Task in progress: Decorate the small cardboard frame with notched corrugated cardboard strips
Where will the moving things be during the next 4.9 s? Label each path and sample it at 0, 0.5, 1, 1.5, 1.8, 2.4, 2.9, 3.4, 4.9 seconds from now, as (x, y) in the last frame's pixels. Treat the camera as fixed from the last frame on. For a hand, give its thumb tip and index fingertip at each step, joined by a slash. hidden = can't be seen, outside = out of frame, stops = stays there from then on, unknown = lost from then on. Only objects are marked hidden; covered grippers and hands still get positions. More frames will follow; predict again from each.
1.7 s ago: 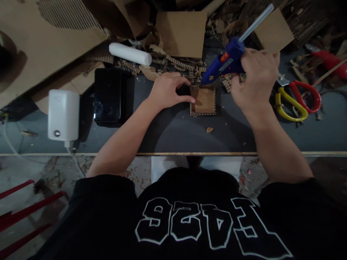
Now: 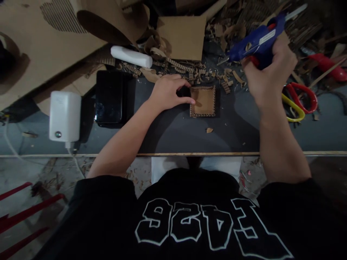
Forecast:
blue hot glue gun: (258, 43) (239, 61) (238, 62) (240, 59) stops
small square cardboard frame: (203, 101) (203, 102) (203, 102) (203, 102) (203, 102) (203, 102) (205, 101) (206, 101) (197, 110)
notched corrugated cardboard strip: hidden hidden (183, 78) (197, 88) (204, 85) (201, 87) (202, 86) (202, 86) (200, 93)
left hand: (194, 104)/(188, 89) (181, 77)/(190, 71) (188, 84)/(184, 75) (199, 93)/(194, 86) (185, 79)/(193, 75) (191, 92)/(194, 83) (192, 92)/(195, 90) (192, 93)/(195, 89) (195, 91)/(198, 88)
right hand: (246, 63)/(260, 61) (236, 73)/(250, 64) (232, 70)/(243, 56) (199, 90)/(194, 86) (212, 81)/(209, 86) (208, 86)/(204, 89) (207, 84)/(202, 88) (209, 82)/(204, 87) (205, 98)/(204, 93)

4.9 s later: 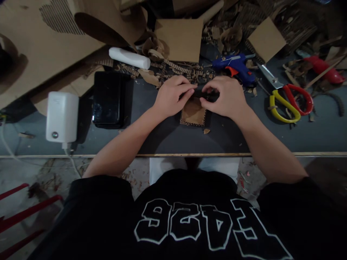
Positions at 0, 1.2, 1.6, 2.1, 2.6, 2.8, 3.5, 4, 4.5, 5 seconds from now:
small square cardboard frame: (194, 111) (197, 93) (197, 92) (198, 92) (195, 94) (199, 97) (202, 104) (204, 109) (198, 95) (192, 82)
notched corrugated cardboard strip: (198, 94) (202, 74) (201, 74) (201, 75) (198, 77) (200, 80) (206, 88) (208, 93) (202, 79) hidden
left hand: (192, 92)/(196, 89) (192, 85)/(181, 96) (193, 89)/(177, 100) (195, 92)/(178, 102) (190, 90)/(174, 101) (192, 92)/(177, 102) (198, 100)/(181, 107) (201, 106)/(183, 109) (191, 89)/(176, 100) (181, 79)/(172, 89)
right hand: (202, 99)/(201, 94) (212, 84)/(207, 78) (213, 84)/(209, 80) (216, 81)/(206, 80) (209, 85)/(203, 77) (205, 88)/(201, 76) (202, 90)/(198, 87) (199, 91)/(196, 89) (208, 94)/(202, 77) (240, 64)/(240, 51)

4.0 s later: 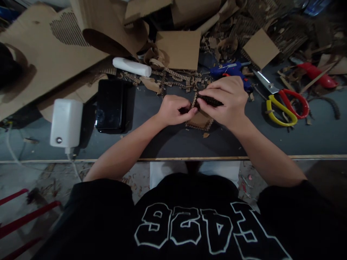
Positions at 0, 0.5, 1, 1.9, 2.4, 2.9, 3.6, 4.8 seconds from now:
blue hot glue gun: (230, 70) (230, 70) (230, 70) (246, 55) (238, 62) (236, 65) (230, 69) (213, 91)
small square cardboard frame: (202, 114) (197, 101) (191, 90) (186, 92) (185, 94) (184, 94) (184, 94) (175, 77)
notched corrugated cardboard strip: (206, 98) (201, 86) hidden hidden hidden hidden hidden hidden
left hand: (200, 111)/(183, 114) (190, 95)/(176, 105) (180, 86)/(172, 95) (179, 77)/(175, 87) (181, 78)/(167, 94) (181, 77)/(168, 95) (180, 78)/(169, 94) (164, 74)/(165, 79)
right hand: (198, 97)/(195, 95) (206, 99)/(201, 84) (235, 72)/(235, 60) (231, 71)/(246, 44) (230, 75)/(235, 50) (231, 75)/(234, 51) (231, 72)/(228, 56) (214, 98)/(214, 84)

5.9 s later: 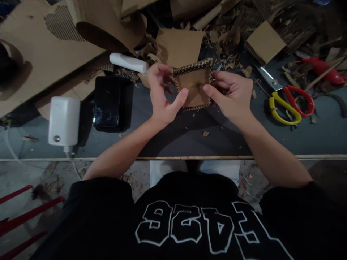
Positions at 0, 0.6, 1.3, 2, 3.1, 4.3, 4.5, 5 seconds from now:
small square cardboard frame: (194, 87) (188, 102) (188, 103) (187, 105) (187, 103) (188, 101) (188, 102) (197, 86)
right hand: (202, 89)/(199, 79) (191, 104)/(190, 92) (190, 106)/(189, 94) (189, 107)/(188, 96) (189, 107)/(186, 92) (191, 103)/(190, 90) (191, 105)/(189, 92) (204, 84)/(203, 80)

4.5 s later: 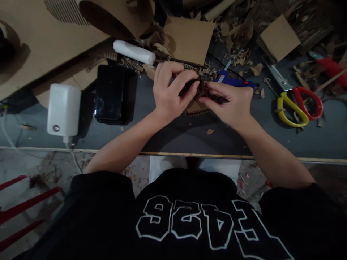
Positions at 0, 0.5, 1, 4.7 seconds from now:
small square cardboard frame: (195, 97) (206, 81) (206, 75) (205, 73)
left hand: (195, 86)/(196, 77) (191, 87)/(182, 44) (190, 76)/(187, 87) unknown
right hand: (198, 100)/(197, 87) (214, 79)/(212, 76) (234, 71)/(229, 54) (220, 76)/(242, 36)

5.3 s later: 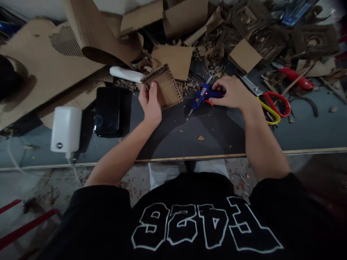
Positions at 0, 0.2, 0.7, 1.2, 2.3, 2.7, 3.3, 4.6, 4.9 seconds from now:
blue hot glue gun: (205, 95) (203, 95) (227, 60) (229, 61) (213, 74) (211, 73) (213, 73) (209, 84) (237, 56)
small square cardboard frame: (164, 87) (165, 88) (172, 91) (184, 101) (183, 100) (182, 99) (182, 98) hidden (182, 97)
left hand: (150, 82)/(154, 83) (153, 82)/(157, 87) (165, 89)/(165, 84) (182, 101)/(178, 95) (180, 98)/(175, 97) stops
right hand: (207, 99)/(210, 91) (202, 106)/(205, 93) (217, 75)/(222, 73) (212, 75)/(223, 59) (213, 85)/(212, 68) (213, 84)/(211, 68) (213, 85)/(211, 71) (213, 79)/(212, 69) (225, 73)/(234, 62)

